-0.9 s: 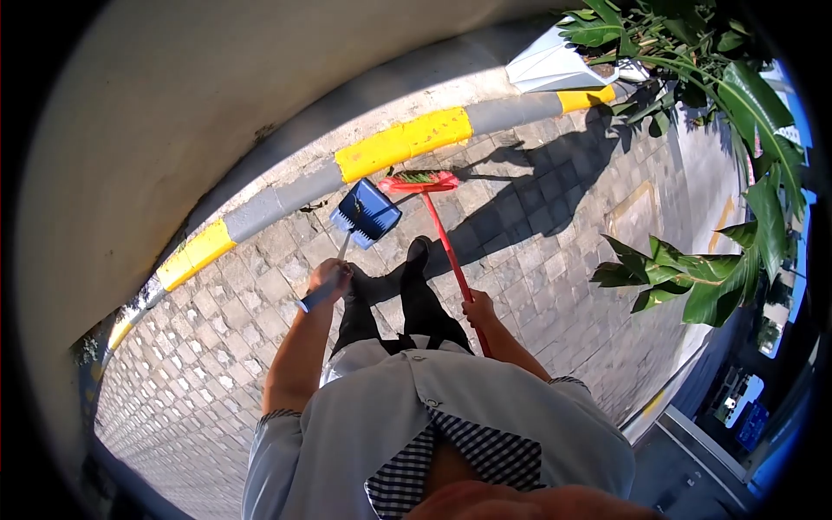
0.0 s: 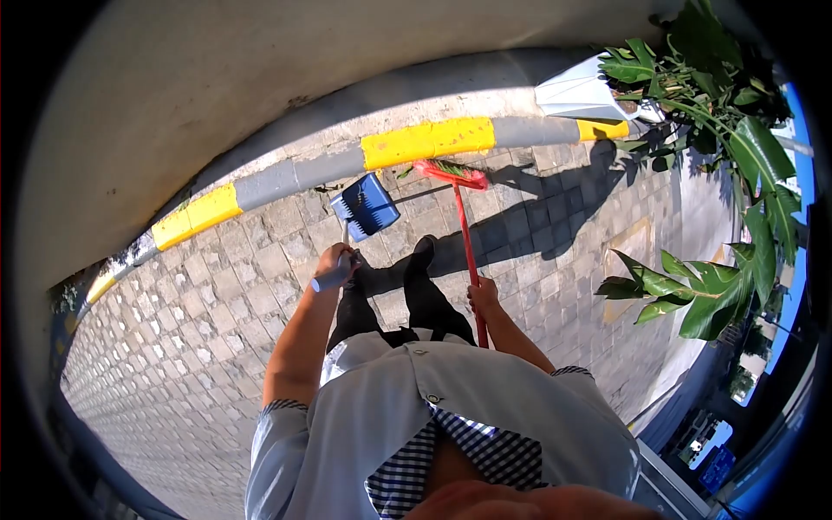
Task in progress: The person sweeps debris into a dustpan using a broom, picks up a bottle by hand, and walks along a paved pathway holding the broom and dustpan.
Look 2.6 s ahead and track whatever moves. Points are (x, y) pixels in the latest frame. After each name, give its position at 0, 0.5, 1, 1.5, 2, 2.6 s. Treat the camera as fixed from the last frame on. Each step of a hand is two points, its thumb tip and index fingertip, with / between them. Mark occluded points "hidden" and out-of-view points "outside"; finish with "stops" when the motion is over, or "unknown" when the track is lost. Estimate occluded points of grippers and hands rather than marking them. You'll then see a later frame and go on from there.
red broom: (460, 204) (395, 230) (401, 234) (348, 239) (305, 238) (252, 277)
blue long-handled dustpan: (365, 208) (349, 219) (315, 240) (268, 245) (251, 242) (213, 290)
left hand: (353, 261)/(350, 252) (332, 258)/(333, 254) (281, 300)/(277, 296) (251, 283)/(249, 281) (234, 277)/(232, 276) (221, 353)/(219, 349)
right hand: (471, 287)/(469, 286) (424, 329)/(422, 323) (412, 322)/(411, 317) (360, 325)/(360, 323) (329, 327)/(330, 320) (335, 365)/(333, 355)

